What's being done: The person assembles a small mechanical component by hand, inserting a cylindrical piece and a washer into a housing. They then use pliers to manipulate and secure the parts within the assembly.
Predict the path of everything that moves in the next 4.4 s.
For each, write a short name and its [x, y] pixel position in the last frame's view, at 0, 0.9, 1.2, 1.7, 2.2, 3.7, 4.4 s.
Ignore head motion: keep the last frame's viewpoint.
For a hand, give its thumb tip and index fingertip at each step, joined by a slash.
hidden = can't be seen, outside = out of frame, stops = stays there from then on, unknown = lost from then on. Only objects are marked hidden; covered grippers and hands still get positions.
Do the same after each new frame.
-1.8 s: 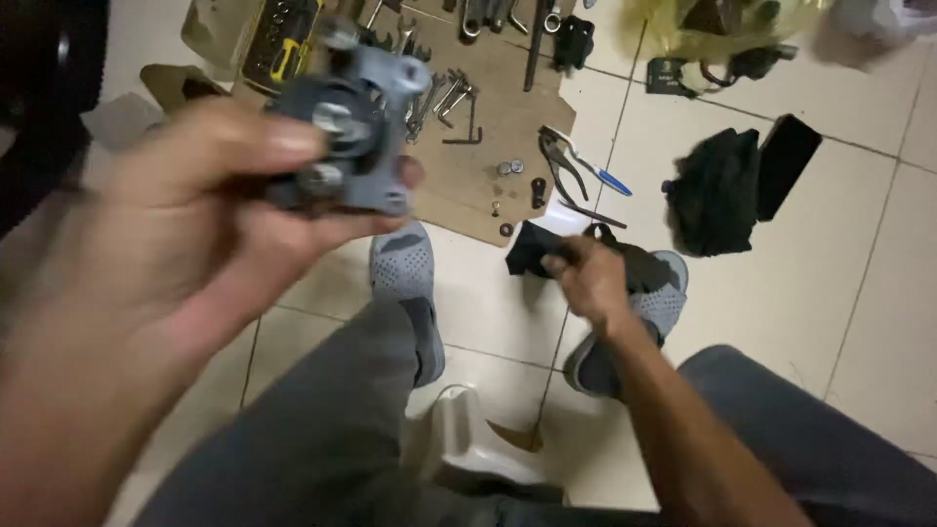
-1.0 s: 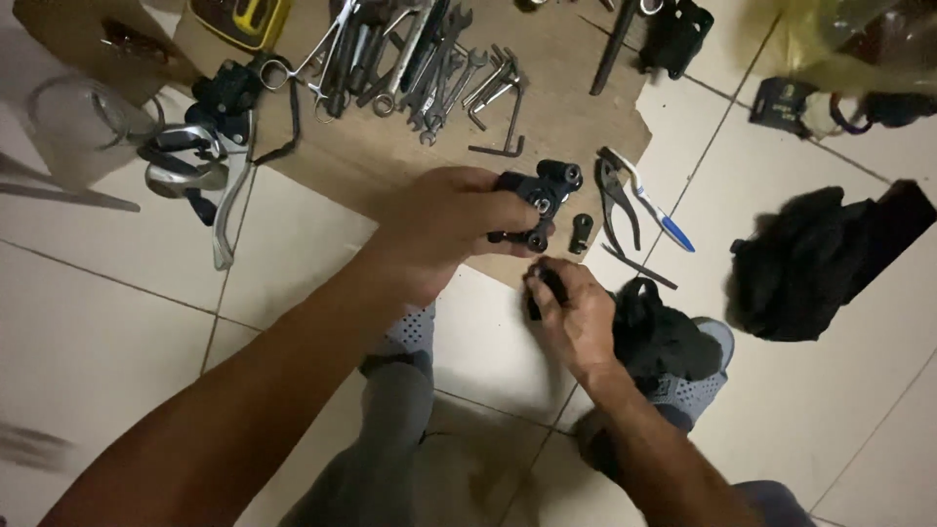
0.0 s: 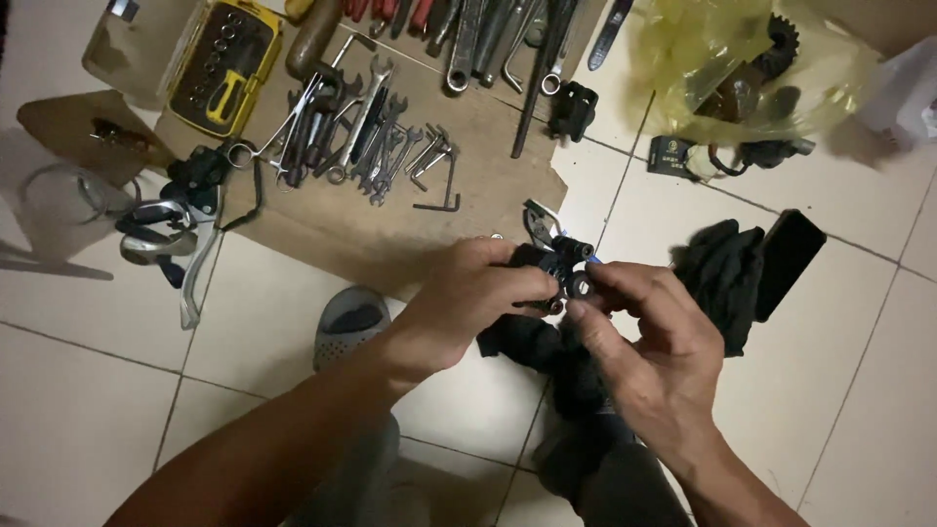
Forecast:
left hand: [545, 286]/[546, 296] [558, 283]/[560, 295] [557, 288]/[561, 298] [560, 288]/[559, 299] [559, 296]/[558, 310] [540, 277]/[549, 280] [537, 277]/[547, 272]
right hand: [575, 321]/[590, 271] [588, 315]/[596, 272] [583, 312]/[589, 282] [593, 313]/[605, 278] [592, 315]/[600, 271] [586, 319]/[595, 277] [582, 307]/[595, 271]

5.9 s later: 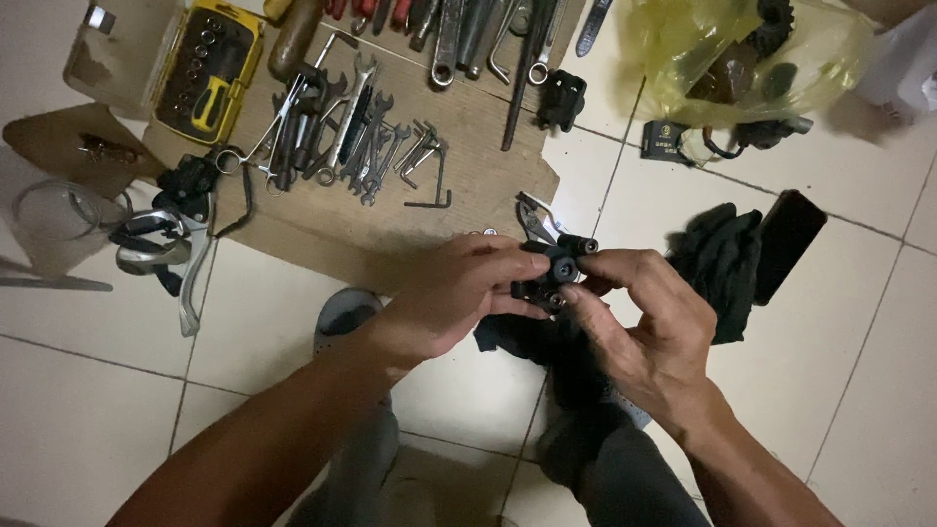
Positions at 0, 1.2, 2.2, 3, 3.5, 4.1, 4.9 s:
black brake caliper housing: [555, 271] [554, 263] [552, 239] [553, 246] [563, 250] [564, 251] [570, 254]
small black ring washer: [564, 269] [602, 263] [613, 256] [601, 260] [595, 256] [590, 256] [586, 254]
left hand: [535, 259]/[545, 273] [530, 247]/[546, 262] [568, 261]/[556, 249] [569, 263]/[556, 253] [567, 265]/[555, 255] [574, 263]/[560, 256] [585, 258]/[571, 262]
right hand: [570, 299]/[580, 268] [598, 294]/[616, 258] [606, 281]/[623, 252] [597, 284]/[611, 253] [590, 281]/[609, 251] [581, 284]/[603, 252] [579, 278]/[599, 248]

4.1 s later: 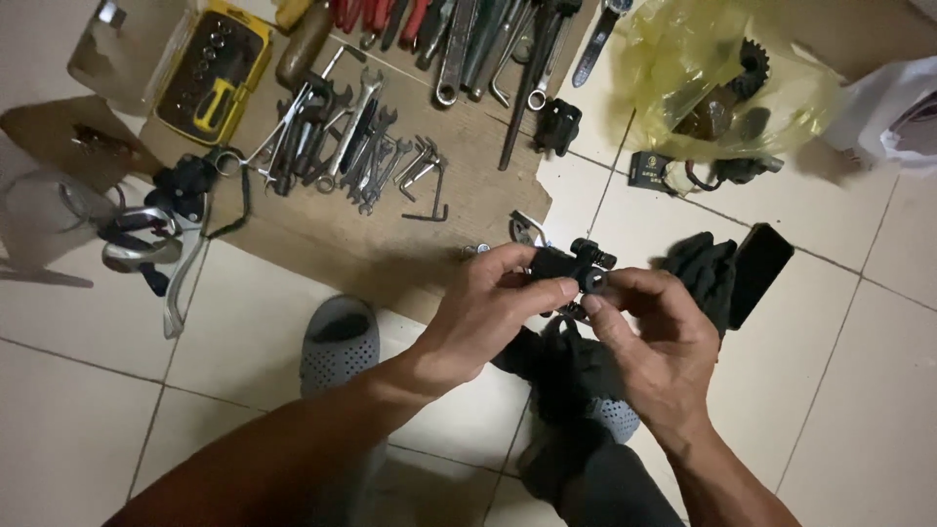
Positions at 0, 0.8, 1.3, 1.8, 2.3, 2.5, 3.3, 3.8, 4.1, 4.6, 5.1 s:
black brake caliper housing: [570, 274] [575, 277] [596, 296] [651, 456] outside outside outside outside outside outside outside
small black ring washer: [593, 280] [589, 277] [618, 291] [672, 427] outside outside outside outside outside outside outside
left hand: [580, 285]/[564, 278] [590, 280]/[574, 284] [608, 295]/[591, 290] [686, 468]/[651, 429] outside outside outside unknown
right hand: [583, 306]/[605, 277] [582, 300]/[601, 272] [605, 311]/[629, 292] [684, 475]/[687, 431] outside outside unknown

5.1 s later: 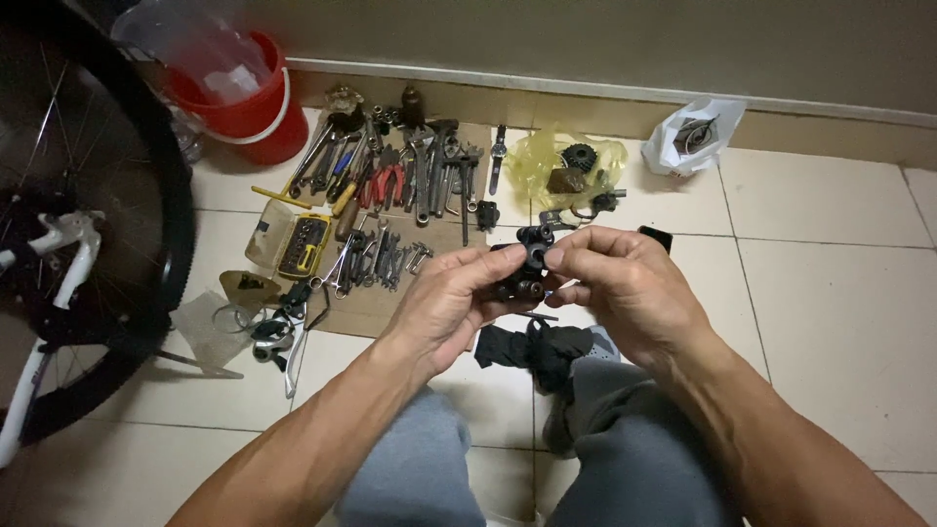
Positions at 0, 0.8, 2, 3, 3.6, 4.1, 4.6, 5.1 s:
right hand: [549, 253]/[546, 258] [555, 254]/[545, 254] [552, 255]/[539, 253] [560, 263]/[551, 261] [540, 290]/[544, 250] [541, 281]/[548, 252] [551, 285]/[548, 258] [549, 287]/[550, 258]

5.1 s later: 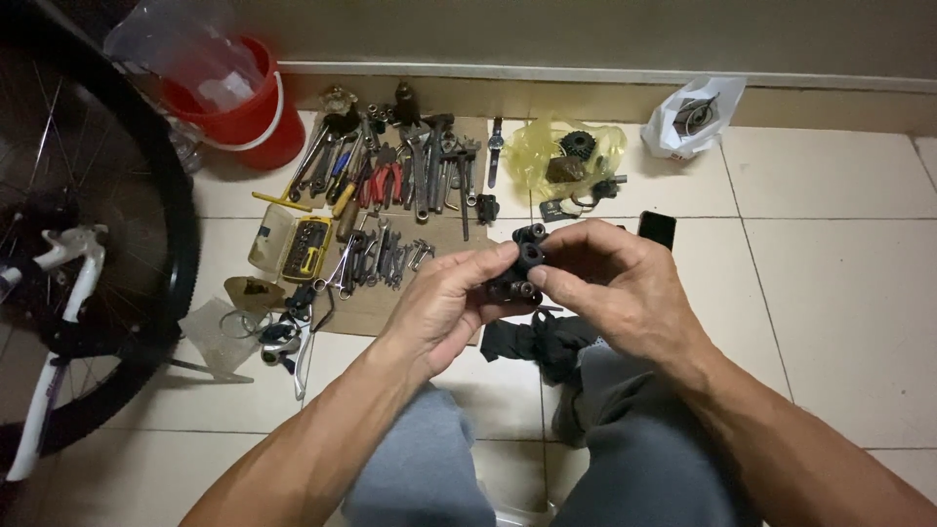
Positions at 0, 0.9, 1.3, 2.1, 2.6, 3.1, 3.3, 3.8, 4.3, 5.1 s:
right hand: [541, 282]/[541, 253] [540, 283]/[537, 254] [542, 284]/[541, 256] [544, 273]/[537, 259] [541, 265]/[541, 271] [548, 274]/[549, 279] [546, 272]/[545, 276] [545, 271]/[545, 273] [533, 296]/[538, 260] [550, 267]/[561, 237]

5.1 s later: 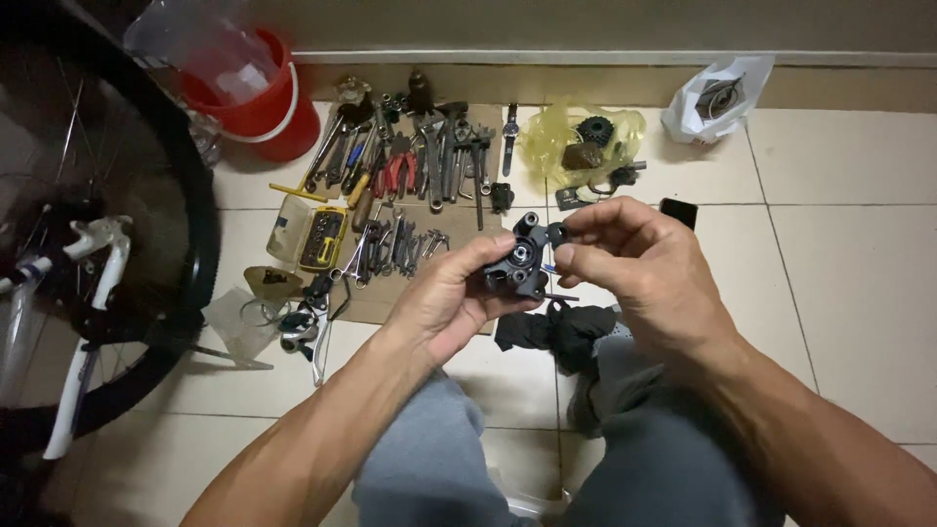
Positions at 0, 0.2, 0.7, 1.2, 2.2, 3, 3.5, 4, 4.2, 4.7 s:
black brake caliper housing: [520, 259] [519, 261] [528, 263] [526, 266] [522, 262] [529, 273] [528, 278] [526, 280] [523, 282] [516, 280]
small black ring washer: [556, 233] [547, 234] [548, 237] [537, 230] hidden hidden hidden hidden hidden hidden
left hand: [504, 239]/[513, 249] [505, 237]/[513, 248] [519, 245]/[528, 256] [519, 260]/[527, 262] [509, 264]/[515, 264] [513, 274]/[523, 280] [514, 281]/[525, 282] [507, 288]/[516, 286] stops
right hand: [560, 254]/[572, 221] [550, 255]/[566, 224] [549, 257]/[559, 228] [548, 257]/[555, 242] [562, 254]/[579, 246] [558, 274]/[541, 240] [557, 282]/[538, 252] [552, 283]/[538, 257] [546, 282]/[535, 256] [528, 280]/[535, 254]

